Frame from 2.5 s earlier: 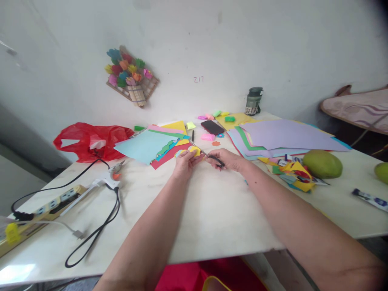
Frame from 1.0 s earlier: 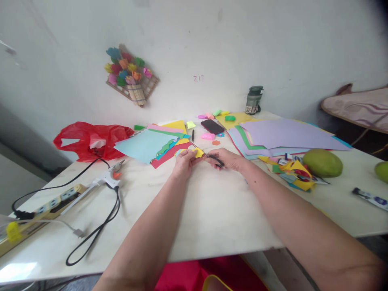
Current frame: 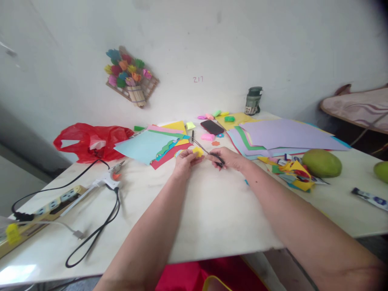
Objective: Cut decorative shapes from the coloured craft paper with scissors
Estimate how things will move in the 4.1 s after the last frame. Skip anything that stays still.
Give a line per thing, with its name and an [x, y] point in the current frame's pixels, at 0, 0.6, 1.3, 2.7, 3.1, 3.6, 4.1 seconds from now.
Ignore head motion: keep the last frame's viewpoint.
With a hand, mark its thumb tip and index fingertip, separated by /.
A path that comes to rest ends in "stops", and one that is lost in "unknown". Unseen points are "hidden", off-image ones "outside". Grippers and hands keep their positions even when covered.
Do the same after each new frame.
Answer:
black-handled scissors: [209, 154] [216, 141] [213, 143] [207, 154] stops
left hand: [199, 153]/[194, 154] [205, 157]/[200, 158] [205, 156]/[201, 157] [195, 150]/[190, 154] stops
right hand: [206, 157]/[211, 162] [211, 153]/[211, 145] [210, 154]/[208, 145] [203, 157]/[208, 161] stops

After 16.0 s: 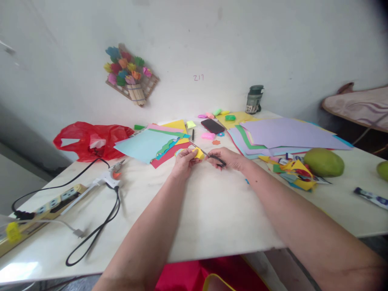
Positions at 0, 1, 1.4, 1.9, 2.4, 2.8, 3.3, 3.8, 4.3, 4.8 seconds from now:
black-handled scissors: [209, 155] [209, 155] [212, 148] [211, 144] [212, 142] stops
small yellow paper piece: [198, 153] [199, 154] [200, 156] [204, 160] [203, 154] [203, 155] [206, 159] [204, 154] [207, 159] [201, 150]
left hand: [198, 151]/[195, 154] [199, 151]/[195, 154] [200, 154]/[197, 155] [206, 157]/[201, 157] [204, 156]/[199, 155] [203, 155]/[198, 155] [207, 158]/[202, 158] [204, 154]/[200, 155] [207, 157]/[202, 157] [203, 152]/[198, 152]
right hand: [206, 162]/[207, 162] [207, 161]/[208, 162] [209, 157]/[210, 154] [208, 157]/[208, 148] [207, 155]/[208, 145] [207, 153]/[210, 146] [211, 155]/[209, 146] [212, 152]/[211, 144] [211, 154]/[209, 145] [208, 153]/[211, 145]

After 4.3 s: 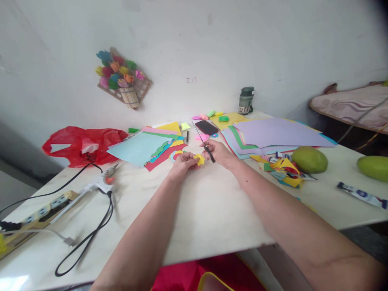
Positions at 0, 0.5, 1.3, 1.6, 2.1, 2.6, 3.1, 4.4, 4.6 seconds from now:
black-handled scissors: [204, 145] [206, 142] [202, 153] [201, 154] stops
small yellow paper piece: [199, 160] [194, 152] [187, 149] stops
left hand: [200, 158]/[195, 159] [195, 154]/[191, 154] [188, 150]/[185, 154] stops
right hand: [203, 156]/[201, 147] [201, 154]/[203, 146] [200, 157]/[205, 161] [198, 159]/[204, 162] stops

